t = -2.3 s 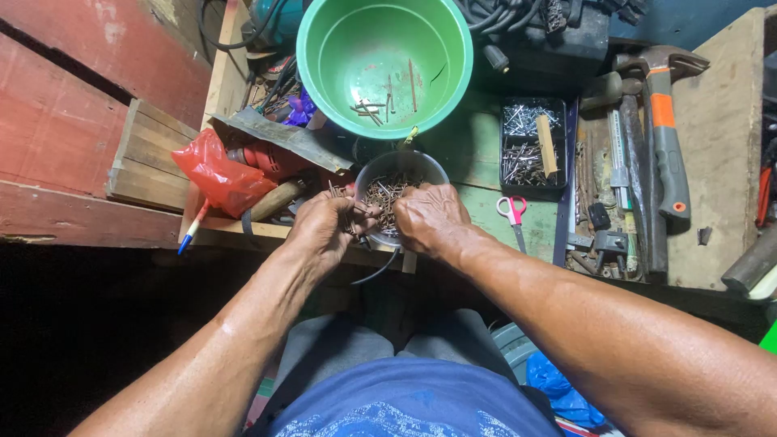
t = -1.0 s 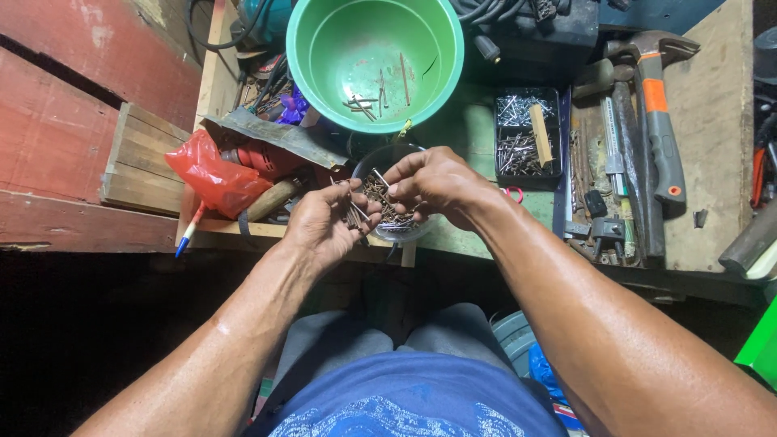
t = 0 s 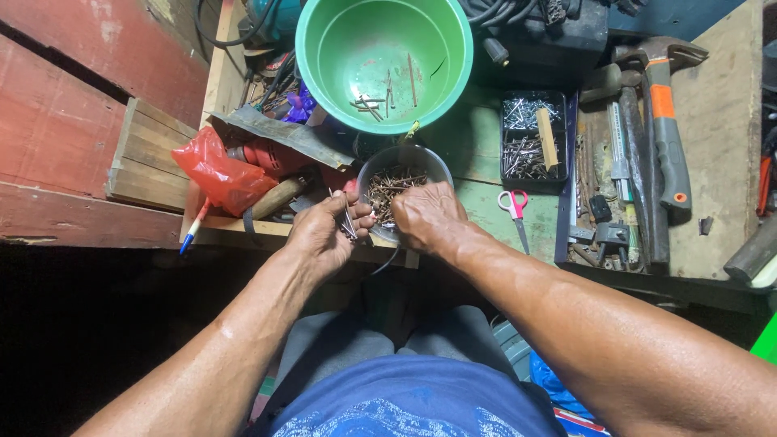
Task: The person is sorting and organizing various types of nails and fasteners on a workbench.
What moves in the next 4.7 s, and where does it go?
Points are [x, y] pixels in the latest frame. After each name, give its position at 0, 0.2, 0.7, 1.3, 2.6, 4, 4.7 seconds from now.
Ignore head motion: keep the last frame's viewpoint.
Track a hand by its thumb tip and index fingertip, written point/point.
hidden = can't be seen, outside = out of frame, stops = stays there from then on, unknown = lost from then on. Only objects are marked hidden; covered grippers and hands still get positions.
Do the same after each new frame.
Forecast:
bunch of long nails: [347, 225] [348, 223] [359, 211] [351, 222] [370, 200] [363, 193] [351, 226]
left hand: [340, 191]/[356, 195] [337, 188]/[356, 194] [344, 176]/[368, 186] [339, 189]/[358, 193] [354, 161]/[391, 170] [363, 149]/[377, 152] [351, 187]/[373, 193]
right hand: [413, 226]/[417, 224] [402, 206]/[401, 202] [397, 170]/[395, 167] [418, 216]/[423, 213] [380, 190]/[383, 190] [408, 172]/[404, 177] [425, 201]/[423, 201]

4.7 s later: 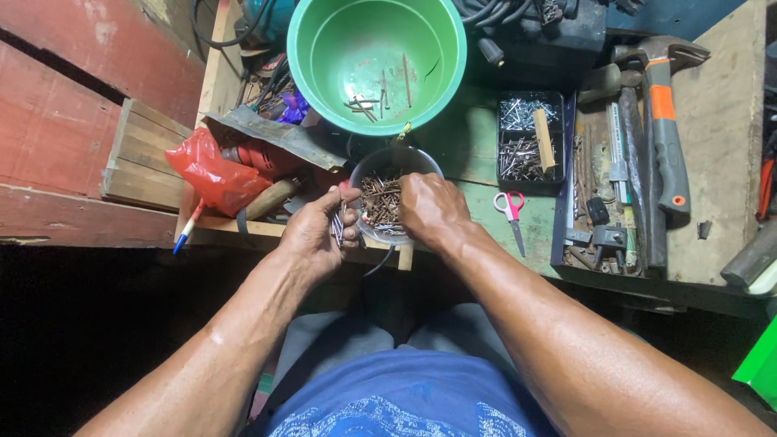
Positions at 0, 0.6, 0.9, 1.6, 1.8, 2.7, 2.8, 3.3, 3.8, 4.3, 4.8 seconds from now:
right hand: [412, 202]/[410, 201] [405, 202]/[410, 203] [418, 205]/[418, 211] [390, 196]/[392, 193] [379, 214]/[362, 196] [381, 194]/[375, 191] [388, 201]/[382, 199] [393, 204]/[385, 193] [395, 197]/[377, 175] [401, 219]/[390, 211] [398, 208]/[396, 198]

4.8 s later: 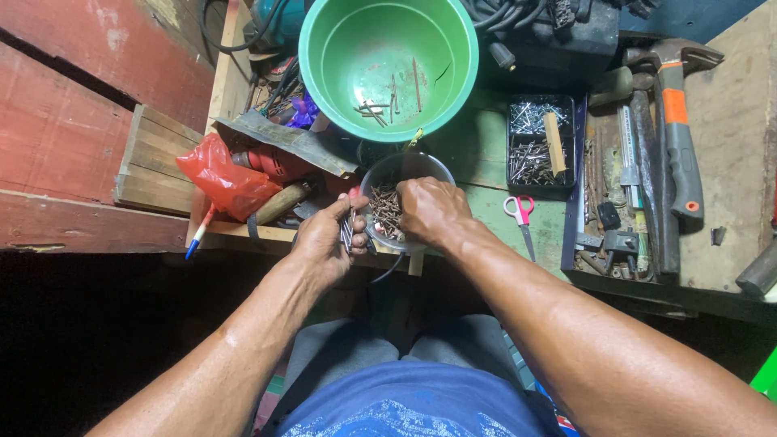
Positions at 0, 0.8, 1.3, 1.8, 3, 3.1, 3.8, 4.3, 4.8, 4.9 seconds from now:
bunch of long nails: [347, 229] [352, 227] [363, 220] [351, 227] [352, 232] [352, 232] [353, 233] [352, 220] [367, 81] [368, 75]
left hand: [346, 195]/[367, 201] [346, 189]/[372, 196] [338, 185]/[378, 193] [351, 185]/[363, 193] [361, 197]/[372, 200] [360, 198]/[372, 199] [360, 198]/[372, 199] [350, 186]/[367, 187] [370, 58]/[375, 55] [368, 55]/[374, 48]
right hand: [411, 216]/[408, 206] [409, 192]/[401, 201] [402, 195]/[407, 204] [431, 171]/[426, 172] [423, 228]/[402, 222] [422, 224]/[405, 221] [412, 222]/[422, 218] [408, 213]/[412, 209] [413, 215]/[416, 214] [416, 212]/[415, 210]

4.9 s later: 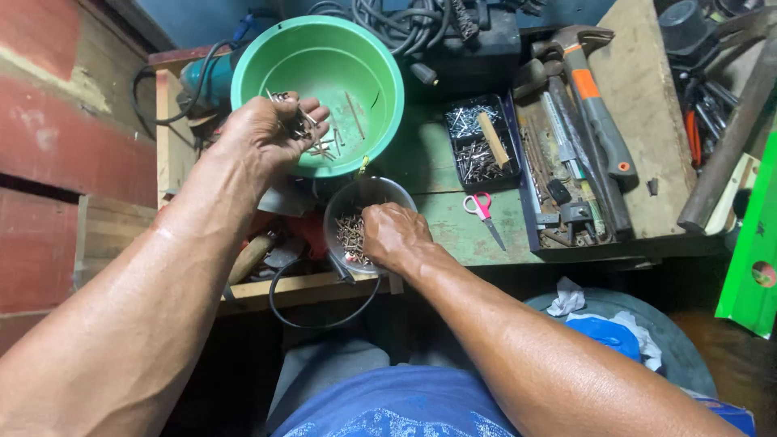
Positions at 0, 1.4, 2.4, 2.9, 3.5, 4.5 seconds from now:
bunch of long nails: [300, 121] [328, 137] stops
left hand: [295, 104]/[300, 97] [331, 259]/[333, 246] [336, 255]/[335, 246] [335, 229]/[341, 228] [304, 239]/[316, 238] [318, 226]/[342, 234]
right hand: [377, 236]/[376, 234] [371, 216]/[363, 210] [370, 226]/[372, 227] [357, 216]/[364, 208] [379, 240]/[383, 240] [350, 225]/[348, 242]

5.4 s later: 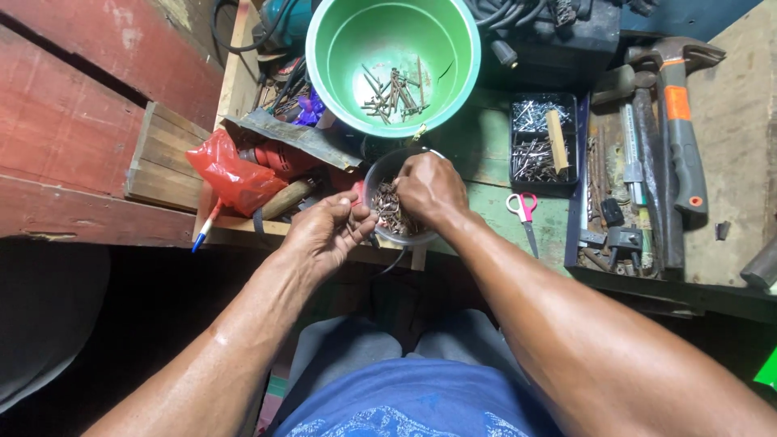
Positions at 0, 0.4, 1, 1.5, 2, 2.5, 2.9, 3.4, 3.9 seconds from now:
bunch of rusty nails: [351, 221] [371, 216] [354, 233] [359, 228] [351, 223] [350, 223] [357, 216] [347, 223] [370, 213]
left hand: [346, 202]/[354, 196] [359, 184]/[381, 196] [351, 212]/[356, 206] [358, 206]/[365, 203] [347, 190]/[363, 198] [342, 191]/[358, 200] [351, 183]/[368, 191] [345, 191]/[358, 190] [366, 185]/[374, 180]
right hand: [406, 183]/[401, 185] [410, 181]/[409, 192] [396, 200]/[405, 193] [408, 162]/[406, 166] [402, 182]/[409, 179] [405, 179]/[404, 185] [397, 179]/[392, 171] [389, 182]/[395, 181] [410, 155]/[406, 163]

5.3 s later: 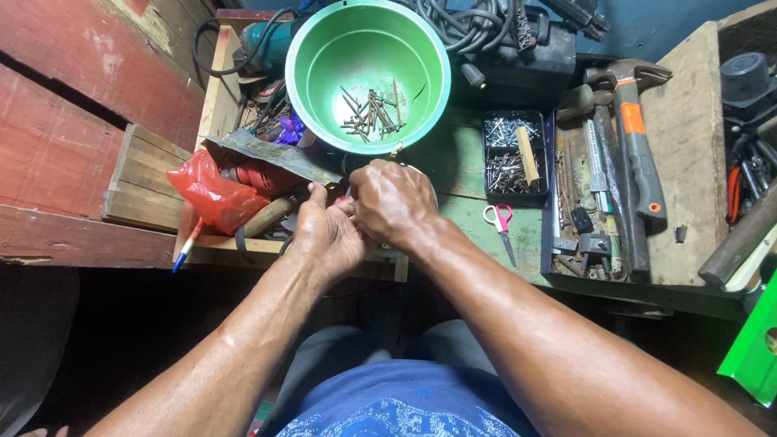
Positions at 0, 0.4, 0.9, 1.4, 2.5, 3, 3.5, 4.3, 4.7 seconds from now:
bunch of rusty nails: hidden [345, 214] [331, 215] [347, 214] [328, 213] [320, 216] [334, 211] [320, 219] [322, 216]
left hand: [313, 181]/[378, 189] [310, 184]/[355, 192] [303, 186]/[339, 192] [316, 181]/[354, 190] [300, 184]/[335, 190] [289, 186]/[326, 192] [297, 183]/[338, 190] [291, 189]/[325, 196] [292, 187]/[326, 193]
right hand: [359, 196]/[359, 198] [386, 169]/[387, 174] [394, 216]/[398, 213] [399, 194]/[394, 201] [395, 194]/[390, 200] [389, 214]/[385, 211] [374, 193]/[374, 200] [365, 236]/[360, 206] [391, 208]/[392, 203]

